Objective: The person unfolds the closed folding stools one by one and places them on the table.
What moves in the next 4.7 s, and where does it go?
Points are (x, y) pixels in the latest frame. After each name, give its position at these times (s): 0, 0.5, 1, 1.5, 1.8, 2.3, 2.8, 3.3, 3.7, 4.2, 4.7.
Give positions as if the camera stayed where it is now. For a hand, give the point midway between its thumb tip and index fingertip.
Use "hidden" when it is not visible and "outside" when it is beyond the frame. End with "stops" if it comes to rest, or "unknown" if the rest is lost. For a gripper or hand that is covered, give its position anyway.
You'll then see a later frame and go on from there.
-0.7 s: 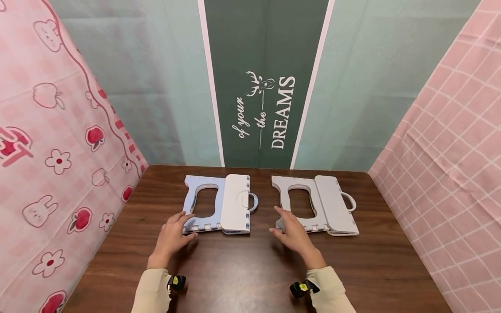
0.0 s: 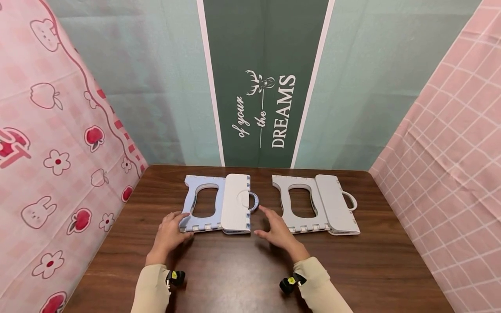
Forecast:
blue and white folding stool: (220, 204) (220, 204) (220, 204) (220, 204) (220, 203) (221, 203) (222, 202) (221, 199) (222, 198) stops
right hand: (262, 221) (255, 223) (252, 223) (250, 224) (250, 225) (249, 226) (248, 222) (245, 216) (246, 216) (245, 215) (244, 210)

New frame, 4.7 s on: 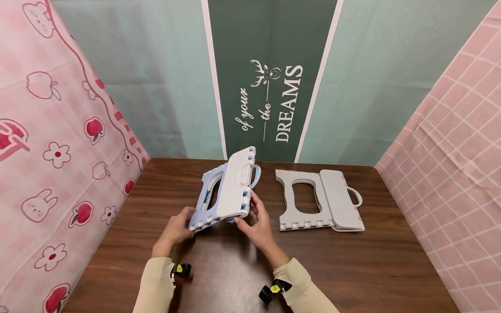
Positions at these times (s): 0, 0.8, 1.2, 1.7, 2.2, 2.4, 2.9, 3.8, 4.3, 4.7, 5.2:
blue and white folding stool: (225, 190) (226, 187) (228, 184) (229, 182) (228, 180) (226, 180) (223, 178) (218, 177) stops
left hand: (195, 225) (203, 223) (209, 223) (215, 222) (216, 220) stops
right hand: (248, 207) (245, 200) (243, 198) (241, 194) (237, 189) (233, 187) (228, 186) (218, 184) stops

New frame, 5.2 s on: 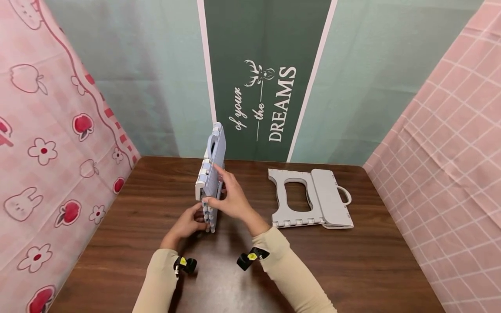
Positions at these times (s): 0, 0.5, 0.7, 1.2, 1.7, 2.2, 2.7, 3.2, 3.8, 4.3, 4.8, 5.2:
left hand: (212, 217) (212, 217) (212, 217) (211, 217) (211, 217) (212, 218) (211, 218) (209, 216) (204, 217) (200, 218) (197, 216) (196, 215)
right hand: (213, 183) (221, 198) (221, 203) (216, 211) (214, 211) (216, 212) (219, 214) (222, 213) (223, 215) (226, 214) (229, 212) (230, 212)

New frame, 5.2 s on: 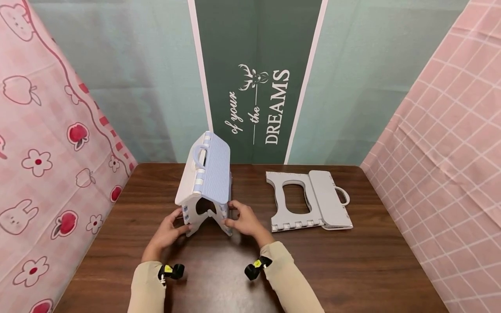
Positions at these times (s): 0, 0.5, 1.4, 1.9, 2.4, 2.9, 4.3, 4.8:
left hand: (194, 220) (191, 219) (188, 217) (186, 217) (186, 216) (186, 215) (175, 193) (185, 191)
right hand: (229, 216) (229, 215) (230, 214) (231, 213) (231, 213) (230, 213) (229, 191) (218, 186)

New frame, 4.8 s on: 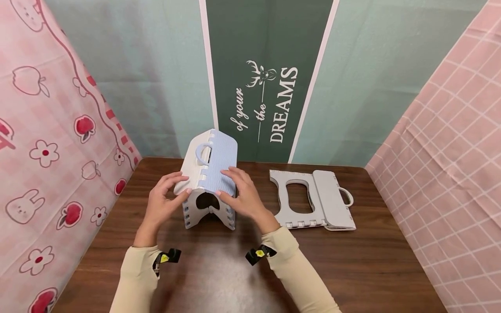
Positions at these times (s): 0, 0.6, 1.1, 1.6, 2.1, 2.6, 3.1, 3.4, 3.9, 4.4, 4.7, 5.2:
left hand: (191, 187) (199, 184) (200, 182) (201, 182) (201, 181) (202, 182) (204, 188) (204, 190) (204, 189) (204, 186) (216, 191) (232, 193)
right hand: (223, 184) (212, 183) (212, 182) (213, 180) (213, 180) (213, 181) (214, 187) (214, 188) (212, 188) (219, 180) (225, 187) (241, 189)

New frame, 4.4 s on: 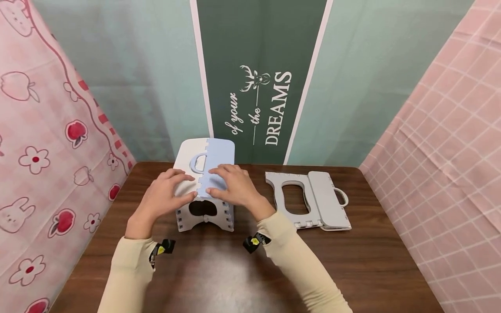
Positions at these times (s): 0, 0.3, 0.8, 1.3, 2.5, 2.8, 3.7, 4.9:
left hand: (197, 187) (209, 192) (225, 194) (236, 196) (271, 205) (276, 208) (290, 219) (291, 218)
right hand: (212, 182) (218, 188) (235, 190) (249, 192) (281, 199) (288, 201) (311, 209) (339, 218)

